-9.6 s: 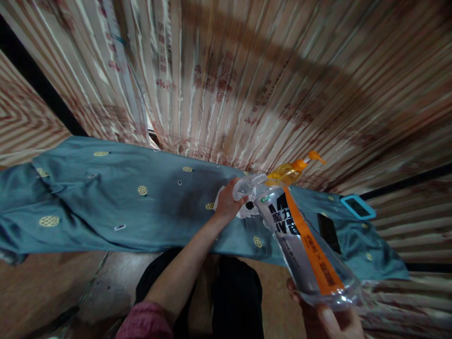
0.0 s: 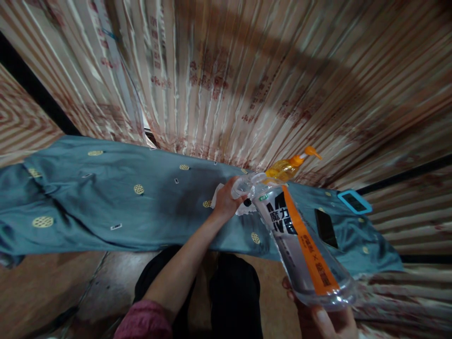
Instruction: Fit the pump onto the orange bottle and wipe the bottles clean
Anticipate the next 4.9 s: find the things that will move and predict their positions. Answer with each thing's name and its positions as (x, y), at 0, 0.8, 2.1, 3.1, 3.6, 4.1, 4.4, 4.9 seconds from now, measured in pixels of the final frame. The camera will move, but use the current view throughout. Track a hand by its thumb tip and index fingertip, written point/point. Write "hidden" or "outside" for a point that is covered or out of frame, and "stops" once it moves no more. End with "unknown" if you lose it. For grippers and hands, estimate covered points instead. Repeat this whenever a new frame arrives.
large clear bottle with orange and silver label: (300, 244) (295, 241) (294, 241) (299, 234) (298, 230) (299, 229) (301, 233) (301, 232)
left hand: (244, 196)/(243, 181) (244, 195)/(241, 180) (244, 196)/(241, 179) (244, 194)/(241, 178) stops
right hand: (312, 293)/(315, 275) (310, 293)/(313, 270) (310, 289)/(303, 274) (325, 283)/(312, 265) (320, 279)/(317, 260) (323, 273)/(316, 253) (325, 280)/(315, 256) (317, 277)/(312, 257)

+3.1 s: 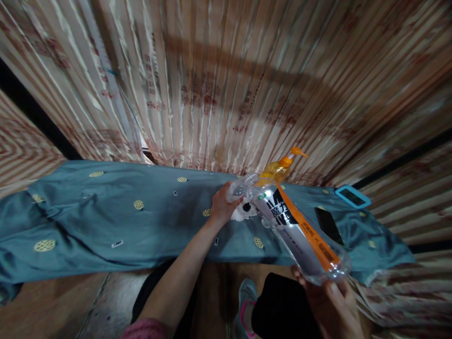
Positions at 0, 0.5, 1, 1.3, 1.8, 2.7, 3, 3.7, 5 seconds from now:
right hand: (326, 274)/(314, 259) (323, 272)/(319, 255) (323, 264)/(316, 247) (326, 271)/(316, 250) (318, 269)/(313, 252) (318, 273)/(317, 252) (316, 275)/(318, 257) (320, 274)/(320, 259) (320, 277)/(326, 249)

